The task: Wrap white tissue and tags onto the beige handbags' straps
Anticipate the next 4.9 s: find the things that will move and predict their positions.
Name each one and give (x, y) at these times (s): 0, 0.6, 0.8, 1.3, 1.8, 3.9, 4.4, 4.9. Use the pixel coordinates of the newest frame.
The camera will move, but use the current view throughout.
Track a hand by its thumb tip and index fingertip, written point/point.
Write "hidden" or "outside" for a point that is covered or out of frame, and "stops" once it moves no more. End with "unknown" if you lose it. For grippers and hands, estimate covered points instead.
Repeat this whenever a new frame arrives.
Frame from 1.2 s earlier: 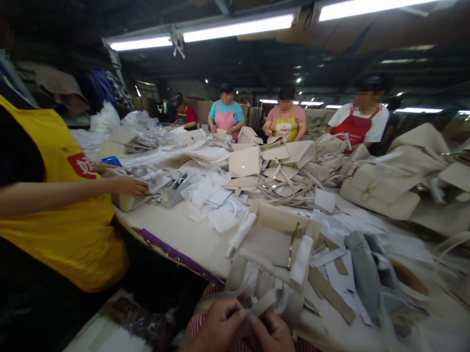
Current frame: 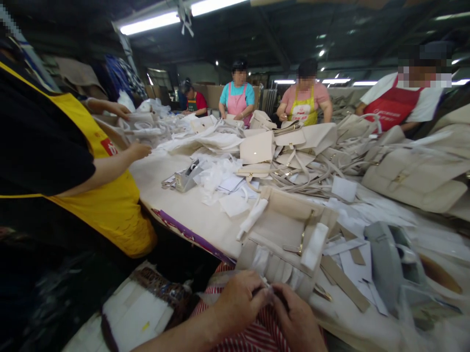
beige handbag with open flap: (285, 240) (285, 240) (285, 240) (285, 240) (283, 242) (275, 192) hidden hidden
tissue-wrapped beige strap: (266, 288) (275, 293) (275, 291) (281, 297) (277, 297) hidden hidden hidden
left hand: (267, 290)/(265, 300) (273, 308)/(274, 308) (274, 294)/(273, 298) (277, 311)/(277, 311) (274, 316)/(277, 317) (251, 201)/(251, 197) unknown
right hand: (273, 296)/(268, 291) (282, 285)/(284, 272) (289, 280)/(287, 265) (291, 299)/(291, 275) (298, 277)/(289, 260) unknown

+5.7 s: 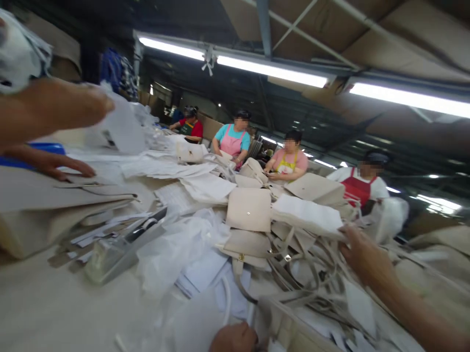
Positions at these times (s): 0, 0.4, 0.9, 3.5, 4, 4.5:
beige handbag with open flap: (294, 328) outside outside outside outside outside
stack of white tissue sheets: (308, 215) (354, 293) (356, 298) (386, 330) stops
left hand: (255, 328)/(251, 325) (260, 347)/(256, 351) (258, 349)/outside outside outside outside
right hand: (340, 241)/(338, 232) outside (366, 341)/(361, 323) unknown

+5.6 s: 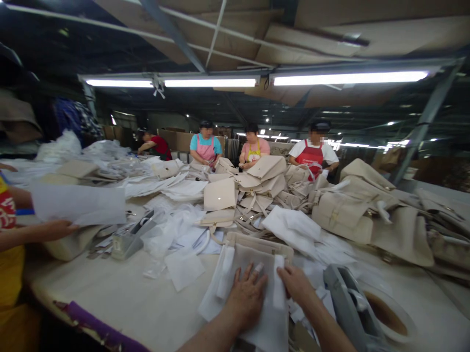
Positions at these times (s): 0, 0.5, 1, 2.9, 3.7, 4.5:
beige handbag with open flap: (256, 264) (252, 281) (254, 286) (257, 280) stops
left hand: (263, 294)/(269, 278) (208, 291)/(209, 281) (214, 285)/(216, 288) unknown

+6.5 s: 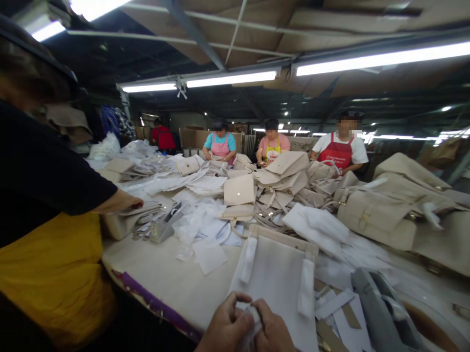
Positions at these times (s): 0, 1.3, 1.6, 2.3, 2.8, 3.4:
tissue-wrapped beige strap: (251, 323) (257, 326) (257, 329) (254, 334) outside outside
left hand: (252, 314)/(250, 310) (250, 329)/(252, 346) (250, 329)/(254, 337) (251, 343)/(249, 335) (256, 336)/(251, 351) (255, 336)/(258, 344)

